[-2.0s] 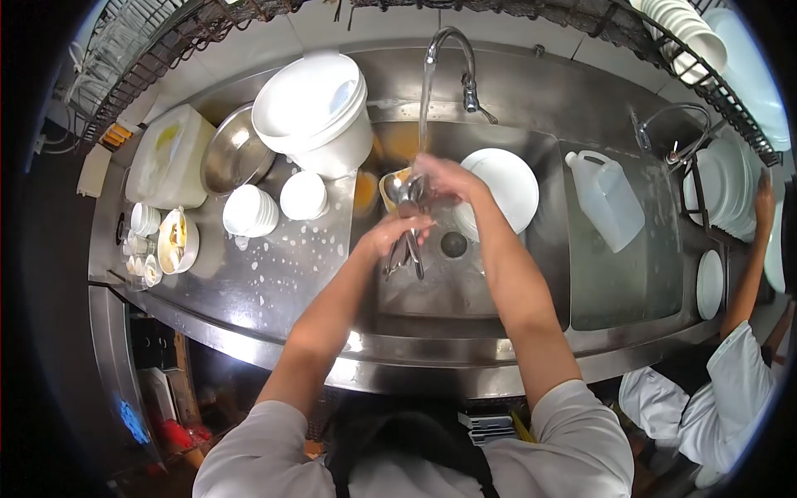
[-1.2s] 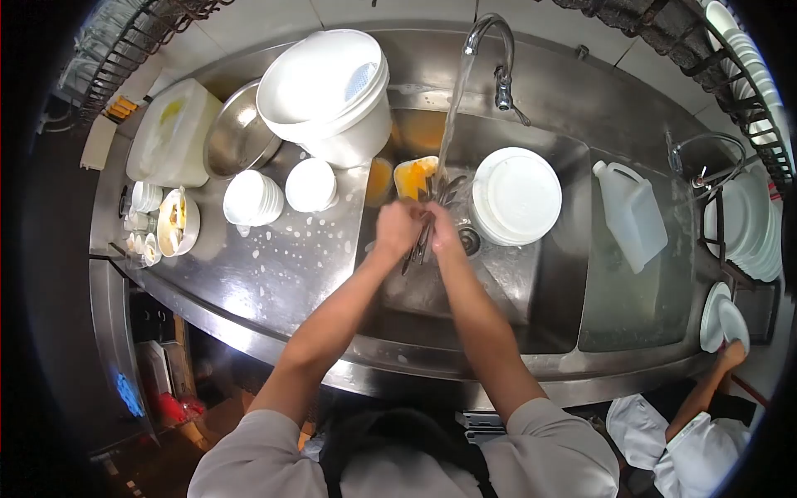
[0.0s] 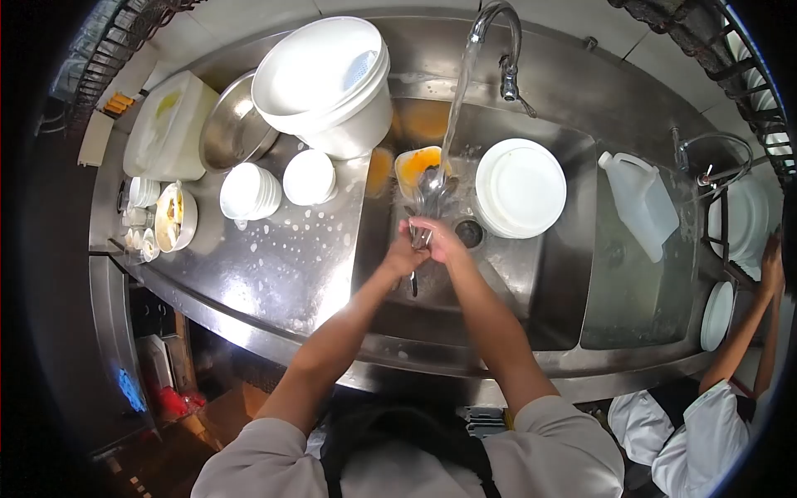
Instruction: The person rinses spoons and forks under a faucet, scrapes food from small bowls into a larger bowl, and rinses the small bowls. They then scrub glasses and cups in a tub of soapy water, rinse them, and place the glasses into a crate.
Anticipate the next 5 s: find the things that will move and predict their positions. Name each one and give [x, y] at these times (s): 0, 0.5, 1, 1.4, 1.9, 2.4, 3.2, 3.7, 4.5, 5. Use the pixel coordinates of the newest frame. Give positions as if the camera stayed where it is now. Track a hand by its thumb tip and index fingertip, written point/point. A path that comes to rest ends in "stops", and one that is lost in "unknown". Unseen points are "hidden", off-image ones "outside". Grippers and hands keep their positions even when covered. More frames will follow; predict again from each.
bunch of metal spoons and forks: [423, 222] [419, 232] [444, 250] [437, 201] [441, 207] [443, 225] [431, 196] [435, 227] [436, 209] [412, 245]
single metal utensil: hidden hidden hidden hidden hidden hidden hidden hidden [147, 236] [128, 244]
left hand: [428, 251]/[409, 229] [434, 262]/[422, 247] [447, 201]/[444, 202] [435, 208]/[427, 208] [430, 244]/[422, 217] [437, 208]/[438, 209] [411, 195]/[406, 191] [437, 179]/[422, 170] [289, 271]/[293, 256] [147, 230]/[149, 226]
right hand: [412, 220]/[407, 220] [408, 237]/[407, 239] [426, 247]/[429, 246] [424, 184]/[422, 186] [423, 205]/[421, 205] [438, 218]/[432, 220] [419, 194]/[421, 195] [415, 223]/[418, 219] [429, 186]/[432, 190] [405, 204]/[404, 209]

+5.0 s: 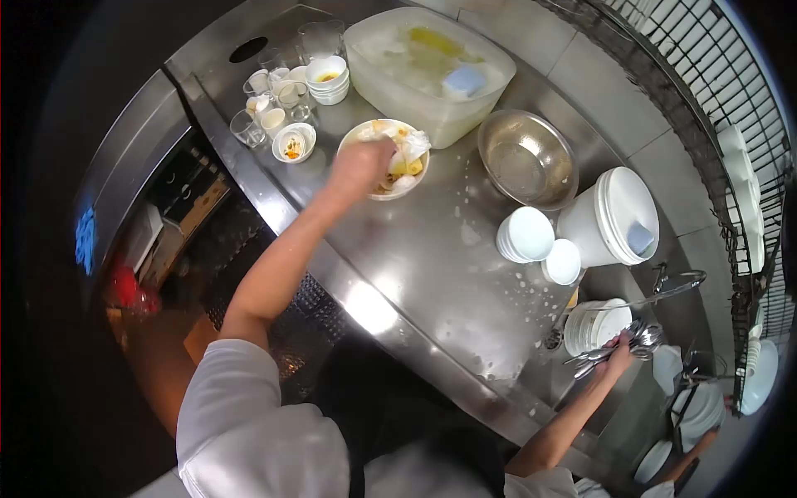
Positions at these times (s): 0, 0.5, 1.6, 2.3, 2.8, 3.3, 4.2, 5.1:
bunch of metal spoons and forks: [613, 351] [481, 86] hidden hidden hidden hidden hidden hidden
large white scrap bowl: [384, 159] [384, 159] [412, 206] [445, 240] stops
single metal utensil: [389, 157] [373, 38] hidden hidden hidden hidden hidden hidden
small white bowl: [294, 143] [294, 143] [341, 169] [364, 172] [343, 187] [370, 162] stops
stack of small sauce-stained white bowls: [327, 82] [327, 82] [327, 82] [327, 82] [332, 90] [441, 163] [468, 169] [468, 169]
small white bowl with orange sauce: [326, 72] [326, 72] [326, 72] [326, 72] [331, 84] [444, 156] [522, 226] [589, 305]
crumpled white napkin: [293, 143] hidden [346, 173] hidden hidden [362, 169] [388, 171] [399, 138]
left hand: [386, 155]/[384, 151] [361, 34]/[369, 36] [345, 180]/[349, 161] [373, 186]/[374, 161] [340, 193]/[345, 169] [352, 170]/[358, 148] [391, 181]/[396, 156] [446, 138]/[445, 144]
right hand: [623, 330]/[621, 332] [478, 69]/[479, 78] [432, 232]/[430, 227] [360, 104]/[364, 109] [343, 94]/[342, 102] [459, 165]/[462, 172] [521, 232]/[532, 220] [587, 305]/[585, 297]

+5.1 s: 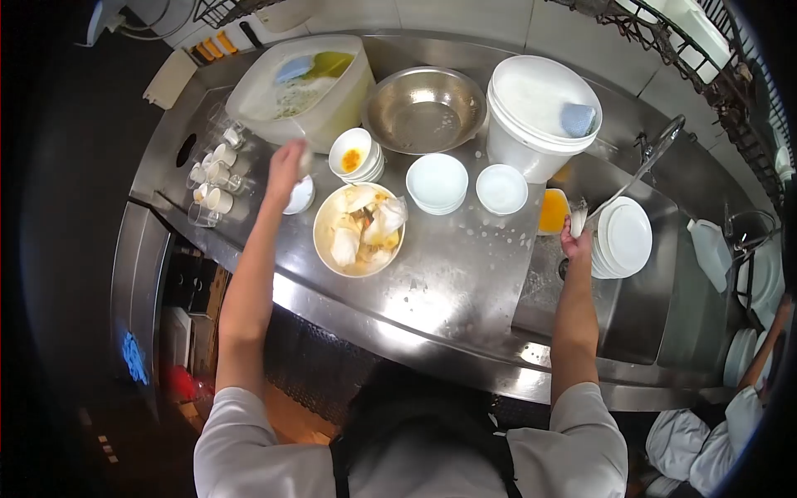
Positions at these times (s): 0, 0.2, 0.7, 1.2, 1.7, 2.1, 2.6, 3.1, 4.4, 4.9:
large white scrap bowl: [359, 229] [359, 229] [359, 229] [359, 229] [359, 229] [351, 245] [431, 282] [475, 325] outside outside
small white bowl: [296, 194] [296, 194] [296, 194] [296, 194] [296, 194] [296, 194] [299, 176] [438, 171] stops
small white bowl with orange sauce: [578, 219] [581, 220] [601, 136] [552, 111] hidden hidden hidden hidden hidden hidden
crumpled white napkin: [304, 161] [408, 147] [427, 110] stops
left hand: [304, 146]/[313, 149] [396, 134]/[398, 129] [317, 230]/[312, 227] [459, 206]/[453, 186] [364, 107]/[362, 104] [308, 209]/[305, 191] [283, 184]/[291, 184] [417, 162]/[408, 151] outside outside
right hand: [579, 220]/[573, 213] [583, 216]/[577, 208] [607, 133]/[608, 124] [562, 107]/[562, 105] [390, 243]/[395, 235] [380, 259]/[383, 245] [449, 323]/[462, 298] [468, 369]/[493, 346] outside outside

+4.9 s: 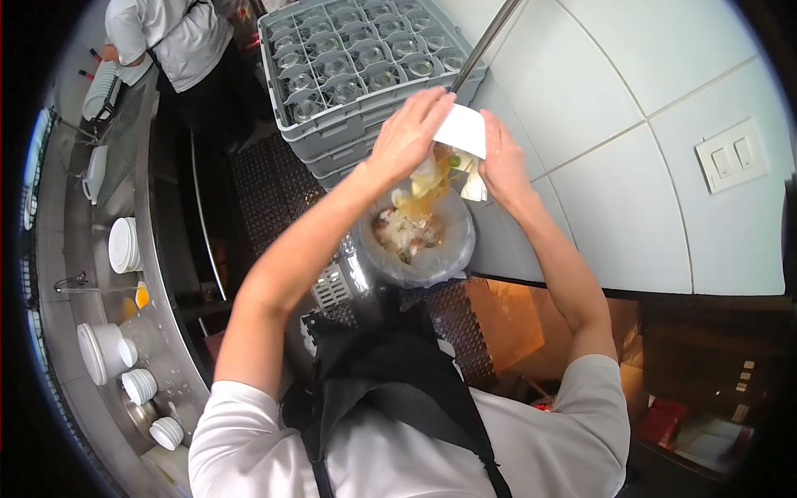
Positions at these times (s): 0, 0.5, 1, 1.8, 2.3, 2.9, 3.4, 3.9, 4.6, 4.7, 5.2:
large white scrap bowl: [451, 143] [461, 117] [510, 120] [120, 207] [161, 213] stops
stack of small sauce-stained white bowls: [167, 433] [167, 433] [167, 433] [167, 433] [171, 415] [142, 354] [133, 352] [123, 352] stops
short stack of small white bowls: [127, 352] [127, 352] [127, 352] [127, 352] [127, 352] [127, 352] [105, 336] [121, 355] stops
left hand: [428, 129]/[446, 102] [485, 140]/[473, 115] [402, 198]/[405, 186] [174, 449]/[178, 454] [176, 421]/[180, 425] [146, 354]/[157, 358] [134, 352]/[142, 349] [135, 391]/[151, 400] [138, 302]/[133, 313] [137, 276]/[133, 279] [146, 354]/[146, 354]
right hand: [488, 149]/[489, 114] [506, 140]/[517, 114] [520, 154]/[531, 143] [130, 214]/[132, 204] [147, 204]/[149, 206] [118, 323]/[122, 322] [99, 324]/[103, 329] [111, 343]/[110, 335] [94, 289]/[93, 291] [95, 282]/[95, 285] [82, 279]/[79, 278]

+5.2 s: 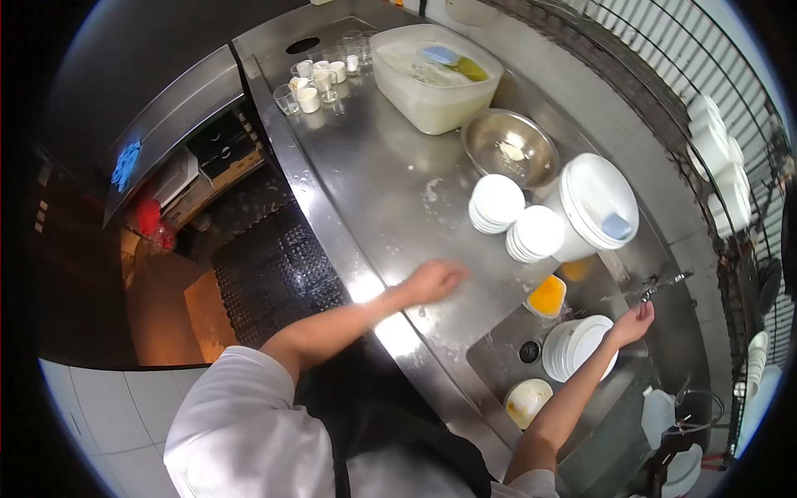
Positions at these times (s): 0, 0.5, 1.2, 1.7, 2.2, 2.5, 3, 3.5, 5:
wad of white paper scraps: hidden hidden hidden [338, 58] [411, 94] [396, 124] [510, 144] stops
blue-green sponge: [440, 55] [440, 55] [440, 55] [440, 55] [440, 55] [440, 55] [440, 55] [409, 48] [338, 77]
left hand: [455, 277]/[463, 273] [295, 81]/[298, 81] [306, 80]/[307, 84] [308, 39]/[311, 40] [324, 67]/[325, 68] [326, 64]/[330, 65] [271, 94]/[276, 80] [314, 104]/[297, 96] [327, 84]/[330, 86]
right hand: [638, 304]/[647, 300] [373, 73]/[375, 74] [321, 68]/[323, 71] [309, 33]/[312, 34] [360, 47]/[363, 50] [360, 73]/[362, 77] [437, 52]/[451, 44] [397, 50]/[404, 48] [324, 77]/[331, 80]

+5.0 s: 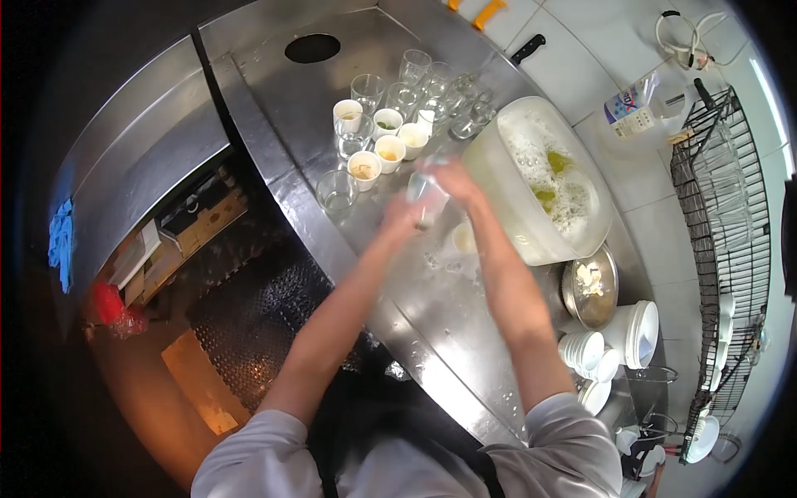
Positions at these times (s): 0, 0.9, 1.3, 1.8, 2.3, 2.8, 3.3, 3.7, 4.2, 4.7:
blue-green sponge: [435, 174] [523, 142] [408, 220] [554, 155] [552, 155] [551, 156] [515, 290] [435, 223] [464, 245] hidden
white paper cup: [364, 169] [364, 169] [364, 169] [364, 169] [365, 168] [397, 201] [410, 211] [410, 211] [429, 253] [448, 253]
clear drinking glass: [425, 199] [477, 214] stops
clear drinking glass: [336, 192] [340, 193] [394, 224] [446, 195] stops
left hand: [435, 201]/[423, 189] [355, 213]/[324, 179] [410, 234]/[396, 201] [408, 214]/[412, 192] [370, 190]/[369, 176] [402, 202]/[401, 198] [474, 205]/[472, 204] [420, 157]/[424, 152] [441, 247]/[445, 246] [435, 266]/[444, 234]
right hand: [419, 175]/[422, 174] [518, 152]/[517, 136] [400, 226]/[403, 215] [554, 146]/[558, 151] [513, 208]/[513, 196] [546, 166]/[553, 149] [515, 292]/[527, 282] [438, 236]/[448, 218] [455, 231]/[450, 236] [481, 268]/[493, 261]

